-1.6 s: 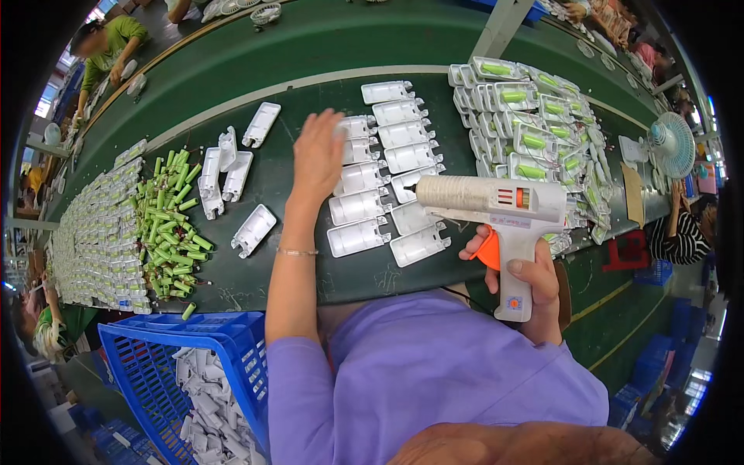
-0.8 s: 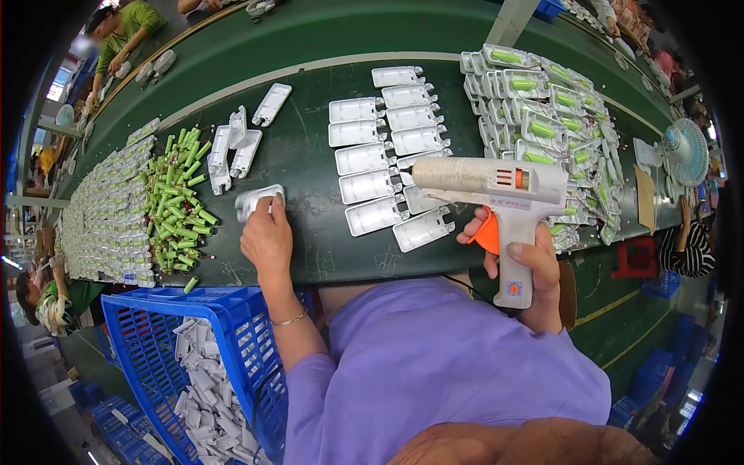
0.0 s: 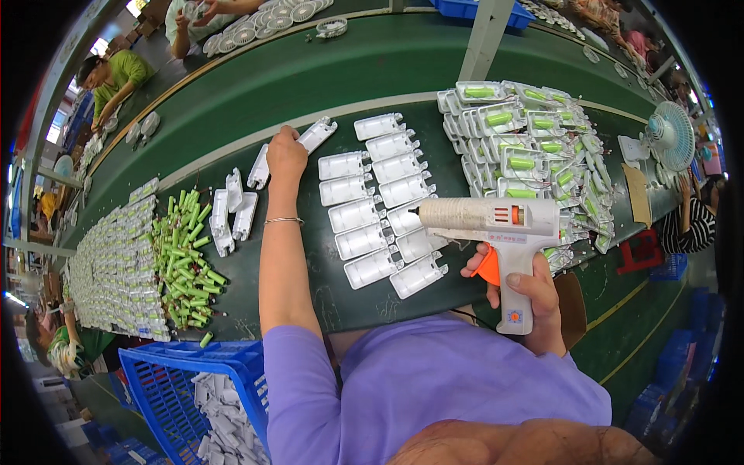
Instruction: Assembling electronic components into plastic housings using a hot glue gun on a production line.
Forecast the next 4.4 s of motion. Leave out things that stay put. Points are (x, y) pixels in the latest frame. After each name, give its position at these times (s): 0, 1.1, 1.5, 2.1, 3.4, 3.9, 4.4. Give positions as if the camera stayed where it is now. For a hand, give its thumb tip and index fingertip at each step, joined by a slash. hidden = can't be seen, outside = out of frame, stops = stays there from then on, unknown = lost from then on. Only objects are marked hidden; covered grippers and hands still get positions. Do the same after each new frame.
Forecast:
white hot glue gun with orange trigger: (509, 230) (499, 232) (496, 234) (494, 245) (459, 236) (465, 236) (477, 229)
white plastic housing: (314, 135) (336, 147) stops
handful of green batteries: hidden (185, 231) (152, 234) (284, 255) stops
left hand: (293, 140)/(294, 136) (194, 219)/(180, 220) (152, 215)/(148, 221) (240, 268)/(230, 266) (397, 284)/(385, 271) (414, 288)/(393, 274) (406, 284)/(399, 263)
right hand: (514, 277)/(486, 243) (508, 281)/(476, 248) (507, 283)/(477, 249) (503, 293)/(475, 255) (466, 292)/(429, 248) (475, 286)/(436, 250) (492, 286)/(452, 244)

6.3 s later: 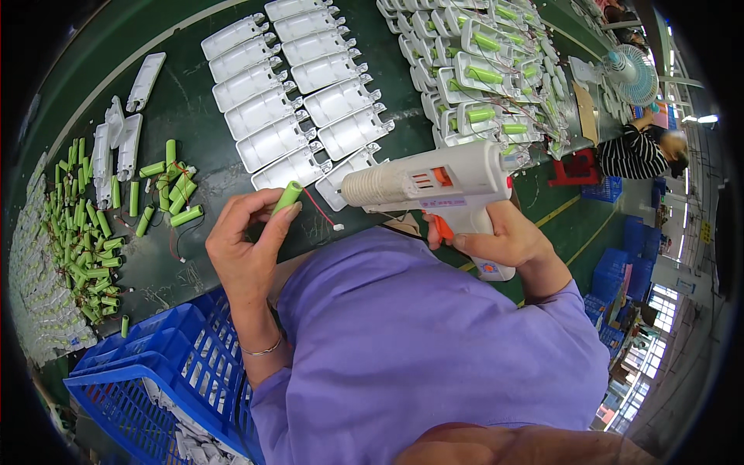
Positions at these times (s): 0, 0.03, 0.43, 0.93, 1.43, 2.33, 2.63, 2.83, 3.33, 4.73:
white hot glue gun with orange trigger: (448, 189) (448, 189) (465, 177) (487, 161) (491, 159) (488, 141) (499, 141) (506, 140) (523, 139) (523, 130)
green battery with wire: (287, 198) (289, 196) (321, 196) (348, 181) (364, 166) stops
left hand: (286, 208)/(276, 192) (289, 207)/(276, 193) (325, 200)/(314, 190) (350, 187)/(344, 176) (364, 219)/(329, 180) (337, 100)/(370, 25) (543, 15)/outside (554, 27)/outside (473, 4)/outside (237, 197)/(215, 186)
right hand: (460, 244)/(430, 204) (460, 244)/(430, 205) (475, 231)/(447, 188) (503, 218)/(463, 172) (504, 217)/(467, 168) (510, 204)/(466, 155) (517, 206)/(474, 161) (525, 202)/(489, 158) (534, 207)/(492, 151) (539, 187)/(491, 137)

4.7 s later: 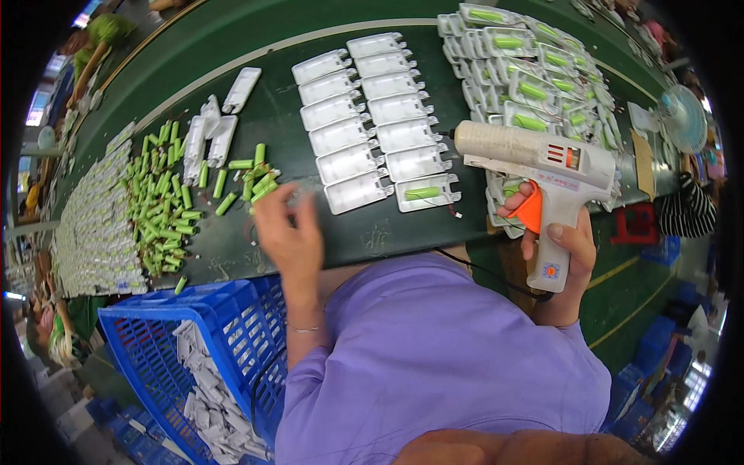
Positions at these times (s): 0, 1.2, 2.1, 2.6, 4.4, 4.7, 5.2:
white hot glue gun with orange trigger: (552, 171) (497, 170) (528, 156) (518, 149) (504, 133) (507, 134) (467, 129)
green battery with wire: hidden (294, 166) (414, 163) stops
green battery with wire: (241, 164) (241, 164) (241, 164) (240, 167) (191, 137) (227, 133) (323, 122)
left hand: (309, 203)/(292, 190) (301, 179)/(287, 155) (409, 172)/(406, 161) (233, 174)/(231, 161) (205, 144)/(201, 141) (233, 133)/(234, 122) (327, 135)/(320, 119)
right hand: (561, 225)/(527, 177) (498, 219)/(481, 195) (532, 207)/(506, 173) (529, 204)/(501, 168) (515, 195)/(484, 162) (516, 189)/(486, 157) (470, 180)/(455, 169)

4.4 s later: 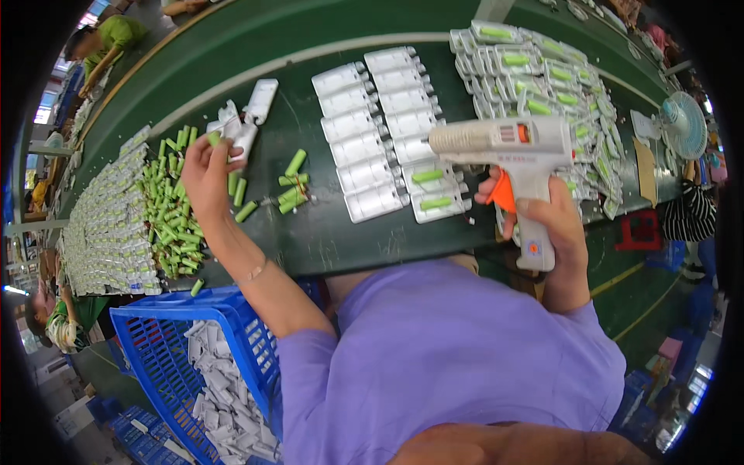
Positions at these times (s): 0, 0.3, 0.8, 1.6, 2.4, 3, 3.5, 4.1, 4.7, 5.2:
white hot glue gun with orange trigger: (517, 151) (519, 152) (483, 145) (534, 142) (513, 135) (508, 131) (501, 123) (479, 114) (511, 113) (515, 111)
green battery with wire: (215, 139) (255, 138) (351, 134) (419, 147) stops
green battery with wire: hidden hidden hidden hidden hidden (293, 165) (295, 141) (329, 105) (414, 122) (410, 123)
green battery with wire: hidden hidden hidden hidden hidden (294, 191) (294, 191) (294, 191) (294, 191) (283, 168)
green battery with wire: (296, 162) (296, 162) (296, 162) (296, 162) (291, 154) (278, 110) stops
left hand: (228, 148)/(223, 144) (260, 139)/(259, 128) (352, 146)/(345, 130) (414, 152)/(414, 142) (294, 158)/(283, 147) (251, 180)/(245, 179) (295, 147)/(289, 144) (333, 117)/(325, 105) (407, 130)/(407, 121) (320, 141)/(313, 135)
right hand: (526, 208)/(498, 177) (526, 202)/(500, 172) (485, 193)/(470, 182) (534, 188)/(511, 164) (519, 183)/(494, 158) (516, 180)/(490, 153) (507, 169)/(482, 149) (480, 157)/(469, 156) (513, 154)/(491, 135) (520, 151)/(495, 131)

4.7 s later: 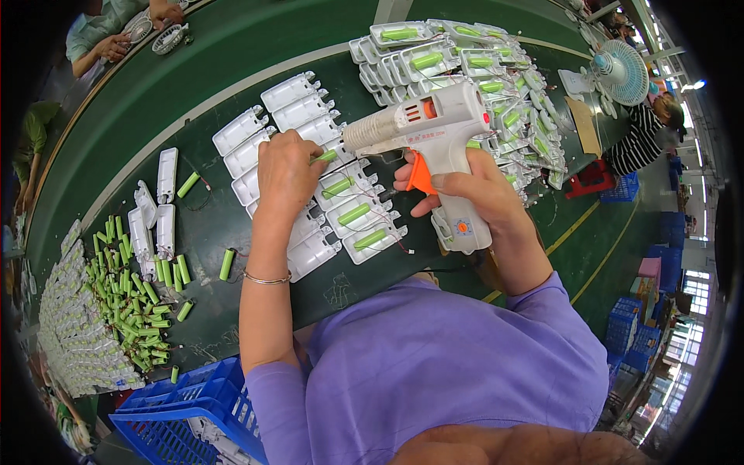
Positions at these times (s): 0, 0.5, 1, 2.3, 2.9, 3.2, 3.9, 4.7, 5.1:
white hot glue gun with orange trigger: (428, 128) (432, 126) (373, 109) (402, 96) (353, 84) (345, 83) (391, 67) (388, 70) (401, 84)
green battery with wire: (227, 264) (207, 247) (187, 228) (313, 134) (307, 138) stops
green battery with wire: (188, 184) (188, 184) (188, 184) (188, 184) (185, 174) (184, 152) (297, 113) stops
green battery with wire: hidden hidden hidden hidden hidden hidden (181, 268) (181, 268) (207, 262)
left hand: (321, 164)/(319, 155) (235, 207)/(226, 203) (193, 231)/(185, 224) (312, 138)/(306, 131) (189, 172)/(183, 171) (187, 151)/(183, 146) (297, 118)/(291, 110) (173, 274)/(169, 268) (213, 259)/(199, 261)
right hand: (438, 178)/(410, 156) (446, 174)/(413, 151) (380, 154)/(364, 148) (410, 141)/(384, 125) (352, 124)/(344, 124) (345, 125)/(339, 125) (386, 108)/(370, 101) (400, 111)/(373, 99) (416, 133)/(382, 116)

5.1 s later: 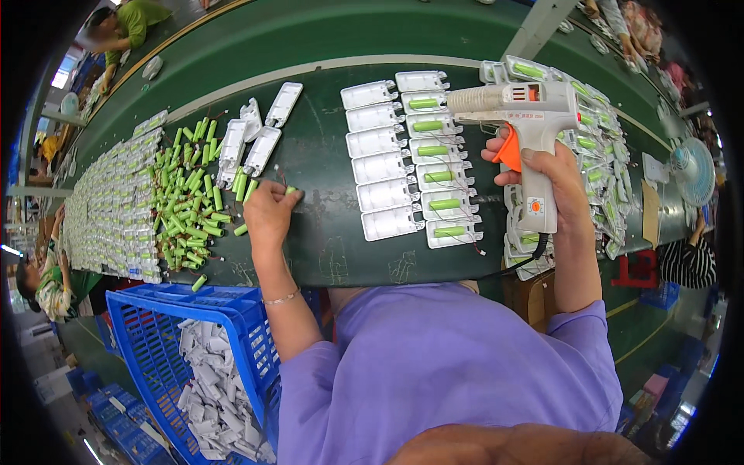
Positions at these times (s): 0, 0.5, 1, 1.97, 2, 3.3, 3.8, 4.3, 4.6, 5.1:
white hot glue gun with orange trigger: (529, 110) (510, 90) (466, 63) (505, 71) (505, 71) (487, 74) (484, 70) (497, 75) (500, 91) (495, 90)
green battery with wire: (291, 192) (307, 152) (326, 97) (422, 83) stops
left hand: (295, 194)/(280, 190) (316, 158)/(304, 137) (331, 104)/(328, 86) (417, 88)/(414, 79) (417, 89)/(414, 80) (406, 91)/(413, 85) (405, 90)/(415, 86) (404, 90)/(413, 86) (401, 108)/(416, 101) (401, 113)/(418, 105)
right hand: (529, 152)/(504, 131) (511, 127)/(490, 108) (457, 93)/(453, 91) (494, 94)/(484, 89) (495, 95)/(485, 90) (479, 102)/(472, 102) (476, 99)/(468, 100) (492, 105)/(480, 99) (499, 129)/(485, 119) (492, 124)/(483, 121)

